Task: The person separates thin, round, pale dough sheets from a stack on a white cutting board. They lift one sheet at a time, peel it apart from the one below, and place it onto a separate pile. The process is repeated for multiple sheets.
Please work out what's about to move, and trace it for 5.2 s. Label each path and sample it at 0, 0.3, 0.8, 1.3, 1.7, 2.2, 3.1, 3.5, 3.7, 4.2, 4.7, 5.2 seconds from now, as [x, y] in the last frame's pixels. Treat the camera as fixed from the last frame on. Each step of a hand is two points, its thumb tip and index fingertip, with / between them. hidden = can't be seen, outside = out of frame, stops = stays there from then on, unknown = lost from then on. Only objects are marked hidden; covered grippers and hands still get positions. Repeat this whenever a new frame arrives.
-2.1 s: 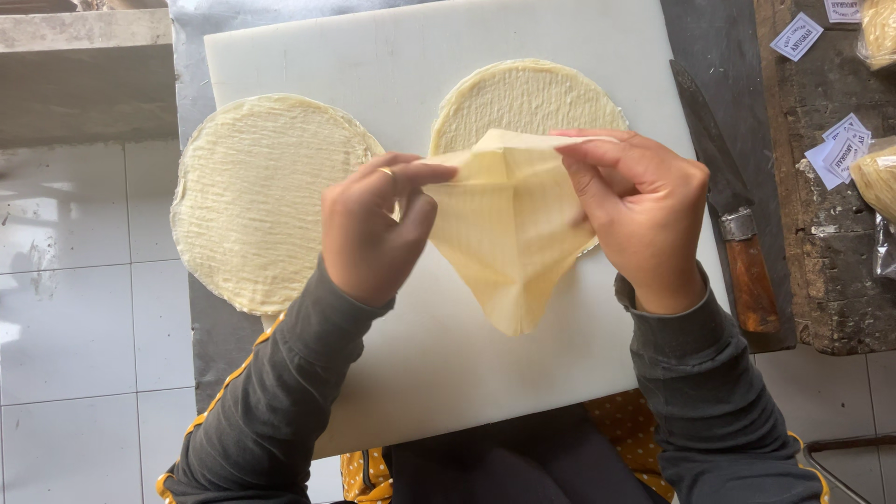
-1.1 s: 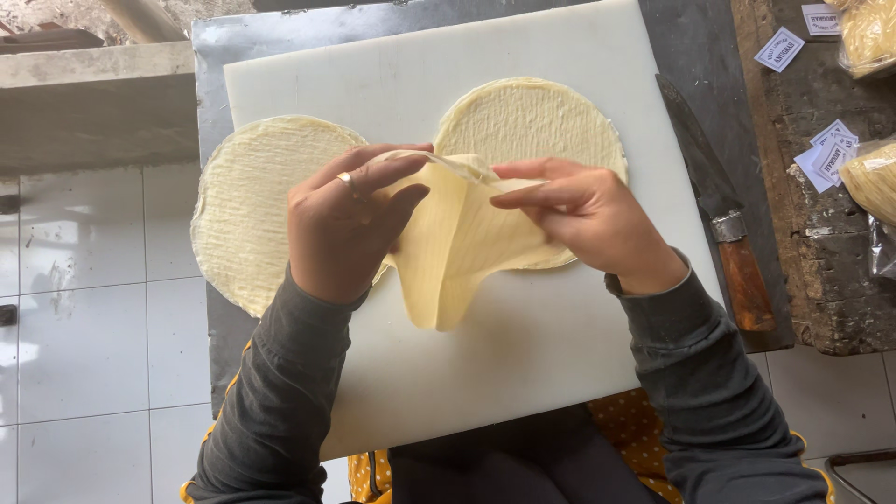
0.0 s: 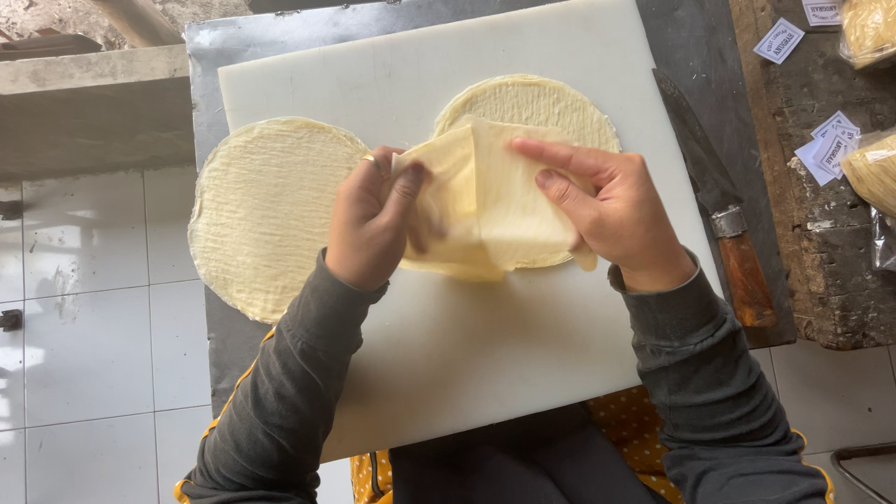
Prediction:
thin round pale dough sheet: [526, 199] [532, 213] [527, 158] [620, 159] [590, 322] [570, 263] [520, 184] [519, 184] [519, 184] [519, 184] [519, 184] hidden
thin round pale dough sheet: [442, 203] [441, 218] [367, 168] [311, 248] [292, 256] [292, 256] [292, 256] [306, 259] [291, 259] [472, 377] [557, 83] [514, 177]
left hand: [422, 169]/[431, 172] [448, 187]/[452, 189] [330, 141]/[335, 133] [301, 205]/[255, 194] [509, 302]/[462, 204] [478, 210]/[449, 156] [462, 151]/[447, 92] [327, 203]/[308, 170] [324, 208]/[316, 197] [427, 313]/[421, 302] [479, 153]/[472, 152] [480, 252]/[481, 250]
right hand: [538, 179]/[517, 147] [544, 178]/[524, 145] [597, 118]/[589, 88] [633, 121]/[620, 90] [617, 292]/[585, 283] [628, 203]/[612, 184] [546, 175]/[560, 94] [507, 232]/[507, 156] [500, 248]/[488, 160] [509, 326]/[511, 304] [633, 122]/[651, 123] [599, 220]/[597, 215]

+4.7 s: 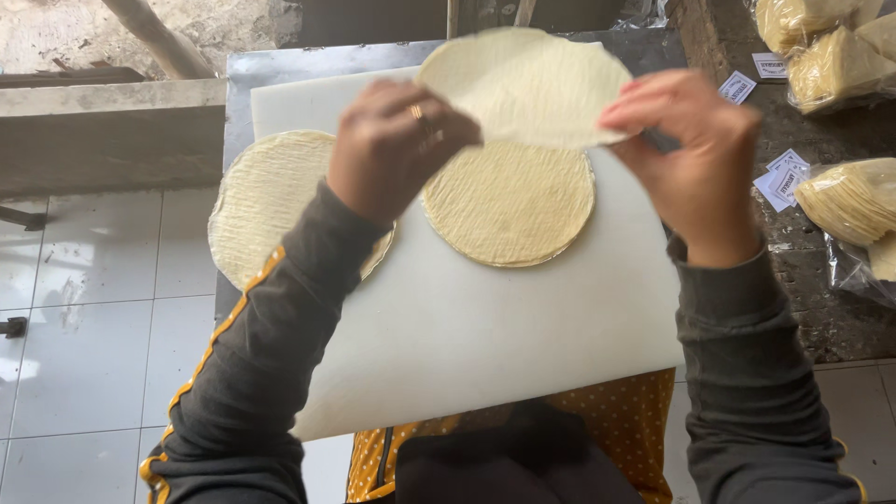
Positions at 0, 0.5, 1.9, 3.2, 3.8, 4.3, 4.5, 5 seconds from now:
thin round pale dough sheet: [525, 90] [500, 185] [519, 186] stops
thin round pale dough sheet: hidden hidden hidden [352, 219] [364, 218] [385, 213] [386, 213] [401, 210]
thin round pale dough sheet: hidden hidden hidden [343, 217] [344, 216] [351, 213] [350, 211] [365, 207]
thin round pale dough sheet: hidden hidden [318, 221] [343, 219] [345, 218] [351, 215] [350, 213] [364, 209]
left hand: [468, 149]/[462, 147] [470, 250]/[471, 248] [412, 227]/[376, 171] [392, 211]/[389, 210] [385, 204]/[375, 195] [397, 203]/[378, 199] [380, 205]/[397, 191] [394, 197]/[391, 186]
right hand: [591, 131]/[604, 131] [575, 226]/[572, 221] [496, 213]/[524, 151] [404, 222]/[400, 204] [416, 208]/[419, 200] [413, 205]/[428, 206] [416, 208]/[406, 193] [426, 199]/[420, 184]

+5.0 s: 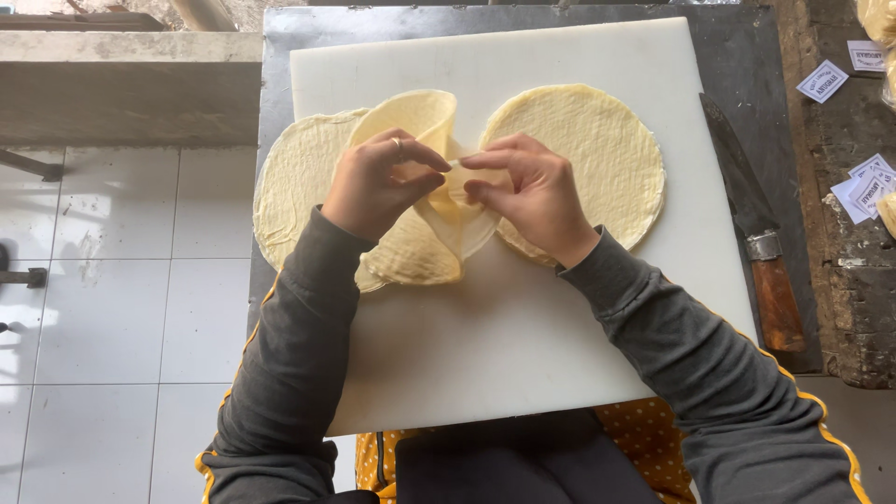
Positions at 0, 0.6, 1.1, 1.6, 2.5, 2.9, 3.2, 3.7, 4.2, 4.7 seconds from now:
thin round pale dough sheet: [445, 193] [454, 197] [455, 198] [465, 207] [472, 213] [479, 196] [470, 222] [466, 214] [483, 158] [496, 183]
thin round pale dough sheet: [406, 188] [418, 191] [419, 189] [407, 192] [423, 204] [432, 211] [431, 218] [437, 216] [430, 178] [447, 200]
thin round pale dough sheet: [402, 188] [413, 191] [415, 189] [404, 192] [420, 204] [428, 211] [428, 218] [434, 216] [426, 178] [444, 200]
left hand: [439, 178]/[436, 165] [441, 178]/[424, 142] [445, 182]/[435, 145] [418, 170]/[441, 158] [452, 181]/[465, 163] [427, 167]/[448, 143] [457, 174]/[443, 168] [460, 185]/[468, 165] [396, 156]/[431, 132] [440, 178]/[463, 156]
right hand: [473, 183]/[468, 166] [462, 188]/[471, 160] [471, 180]/[471, 168] [481, 168]/[480, 143] [482, 170]/[485, 157] [493, 147]/[497, 155] [474, 178]/[477, 169] [474, 180]/[475, 165] [507, 144]/[504, 147] [488, 173]/[492, 168]

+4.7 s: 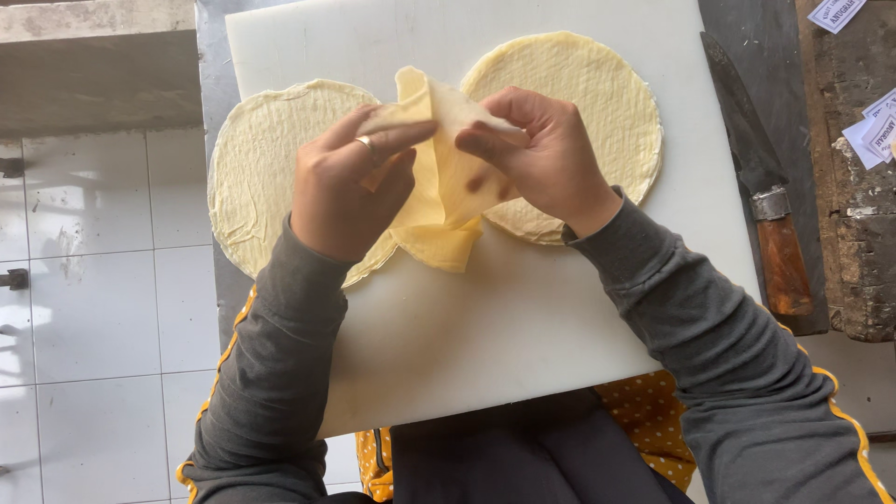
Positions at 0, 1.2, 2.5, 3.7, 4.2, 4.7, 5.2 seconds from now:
thin round pale dough sheet: [470, 157] [792, 78] [560, 134] [569, 121] stops
thin round pale dough sheet: [417, 179] [351, 189] [351, 189] [353, 203] [441, 240] [551, 206] [569, 200]
thin round pale dough sheet: [414, 179] [351, 189] [351, 189] [353, 203] [441, 240] [547, 209] [563, 203]
left hand: [409, 155]/[431, 128] [354, 178]/[326, 163] [460, 97]/[436, 24] [408, 156]/[403, 144] [363, 189]/[355, 176] [462, 170]/[468, 172] [479, 188]/[484, 194]
right hand: [462, 145]/[468, 138] [792, 65]/[762, 53] [607, 70]/[601, 24] [431, 199]/[434, 178] [568, 124]/[566, 112] [521, 138]/[522, 136] [497, 196]/[494, 201]

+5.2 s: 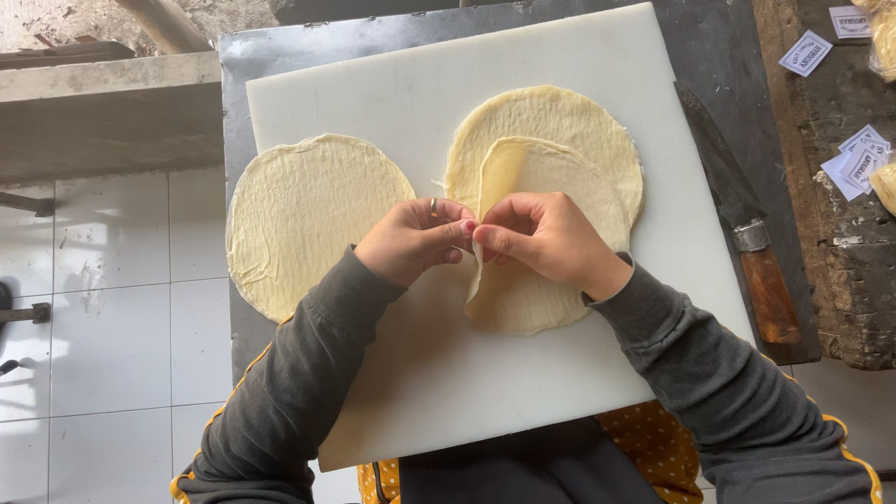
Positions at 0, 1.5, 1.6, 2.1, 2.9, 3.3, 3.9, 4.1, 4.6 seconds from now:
thin round pale dough sheet: [546, 238] [536, 235] [537, 244] [540, 229] [536, 257] [517, 267] [524, 268] [508, 252] [498, 281]
thin round pale dough sheet: [540, 241] [523, 241] [523, 249] [496, 235] [475, 268] [468, 270] [454, 274] [457, 260] [452, 286]
left hand: [466, 224]/[472, 229] [461, 226]/[478, 217] [470, 231]/[477, 219] [457, 217]/[443, 187] [463, 203]/[453, 196] [453, 212]/[447, 186] [461, 213]/[454, 206] [464, 216]/[462, 204] [476, 217]/[476, 212]
right hand: [482, 233]/[481, 237] [510, 242]/[499, 229] [500, 246]/[499, 230] [540, 207]/[535, 197] [528, 232]/[528, 184] [506, 215]/[522, 202] [529, 199]/[531, 201] [530, 209]/[538, 209] [496, 225]/[497, 219]

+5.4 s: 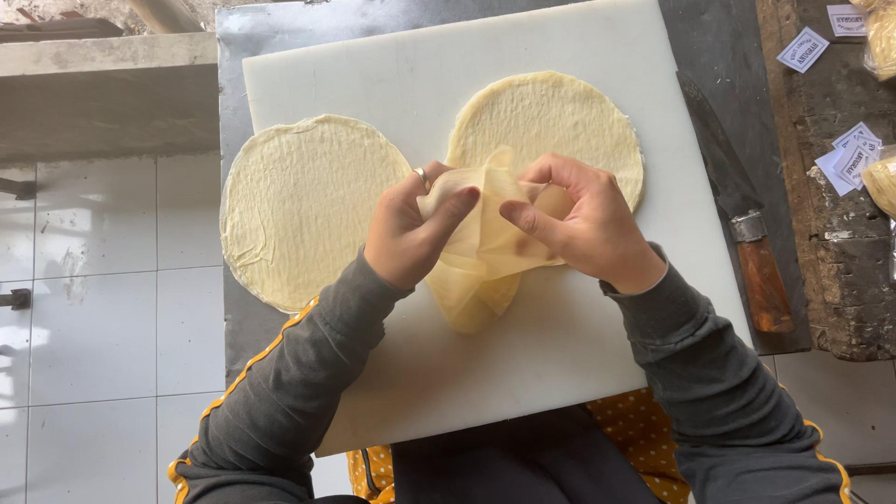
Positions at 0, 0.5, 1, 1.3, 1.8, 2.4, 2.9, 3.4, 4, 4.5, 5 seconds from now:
thin round pale dough sheet: [511, 235] [526, 228] [547, 179] [555, 169] [702, 155] [547, 252] [534, 180] [533, 166] stops
thin round pale dough sheet: [462, 244] [456, 246] [372, 200] [334, 208] [291, 229] [291, 229] [291, 229] [291, 229] [339, 232] [339, 222] [430, 325]
left hand: [472, 199]/[476, 190] [456, 183]/[451, 175] [300, 168]/[306, 169] [246, 185]/[249, 205] [335, 211]/[268, 190] [477, 241]/[481, 220] [481, 129]/[451, 83] [468, 131]/[458, 82] [321, 183]/[314, 172] [313, 190]/[304, 173] [429, 289]/[411, 259]
right hand: [503, 214]/[519, 207] [524, 191]/[514, 191] [615, 113]/[596, 116] [659, 89]/[632, 100] [740, 97]/[710, 109] [621, 224]/[616, 207] [580, 112]/[597, 79] [586, 111]/[609, 62] [532, 247]/[534, 125] [581, 238]/[589, 217] [515, 293]/[497, 206]

